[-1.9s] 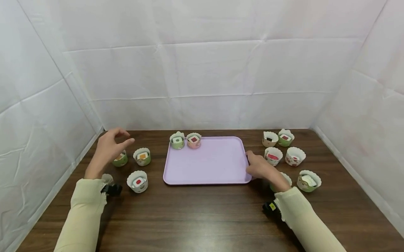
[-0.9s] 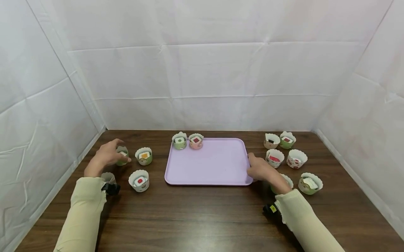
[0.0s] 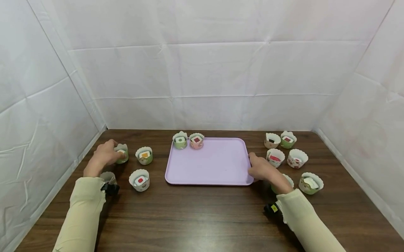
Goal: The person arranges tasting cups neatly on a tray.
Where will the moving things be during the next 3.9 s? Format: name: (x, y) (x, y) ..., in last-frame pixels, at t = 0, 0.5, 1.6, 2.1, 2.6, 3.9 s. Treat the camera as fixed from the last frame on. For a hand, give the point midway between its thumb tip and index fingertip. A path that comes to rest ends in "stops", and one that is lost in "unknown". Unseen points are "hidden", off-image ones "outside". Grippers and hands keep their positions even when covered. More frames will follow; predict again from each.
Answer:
green paper cup with orange-marked packet: (121, 154) (120, 145) (143, 138) (170, 136) (197, 134) (217, 141)
left hand: (125, 149) (125, 140) (150, 134) (177, 132) (202, 132) (218, 138)

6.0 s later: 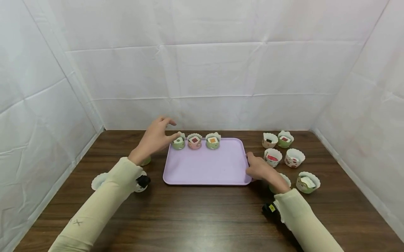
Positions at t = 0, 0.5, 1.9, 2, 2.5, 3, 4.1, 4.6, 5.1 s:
green paper cup with orange-marked packet: (145, 160) (145, 160) (143, 156) (143, 157) (143, 156) (143, 156) (149, 149) (155, 148) (173, 149)
left hand: (180, 130) (163, 138) (148, 151) (148, 152) (149, 152) (150, 152) (155, 145) (162, 145) (180, 146)

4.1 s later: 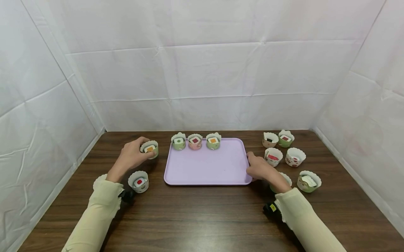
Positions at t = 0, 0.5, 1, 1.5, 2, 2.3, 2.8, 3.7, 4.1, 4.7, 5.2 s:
green paper cup with orange-marked packet: (150, 150) (155, 149) (174, 149) (199, 149) (216, 148) (224, 146) (232, 142) stops
left hand: (156, 146) (162, 145) (180, 147) (203, 147) (220, 146) (228, 144) (234, 141) (237, 138) (237, 138) (237, 137) (225, 132)

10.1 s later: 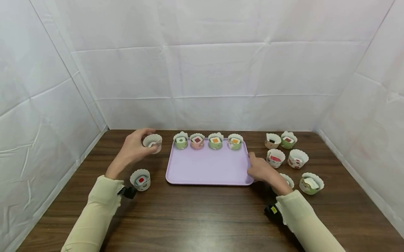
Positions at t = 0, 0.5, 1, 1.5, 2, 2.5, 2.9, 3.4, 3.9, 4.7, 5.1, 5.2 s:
white and tan patterned paper cup: (152, 144) (174, 145) (180, 152) stops
left hand: (159, 139) (179, 139) (185, 146) (184, 147) (183, 149) (182, 147) (178, 145) (167, 156) (152, 175) (150, 180) (151, 177) (151, 176)

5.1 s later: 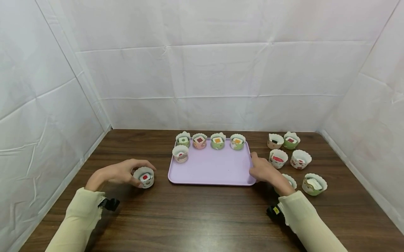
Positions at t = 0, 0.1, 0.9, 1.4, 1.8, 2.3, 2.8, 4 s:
white paper cup with red-marked packet: (145, 178) (144, 177) (149, 168) (155, 164) (160, 159) (174, 147) (192, 143) (199, 154)
left hand: (153, 176) (154, 176) (156, 166) (162, 160) (166, 157) (181, 144) (198, 142) (203, 149)

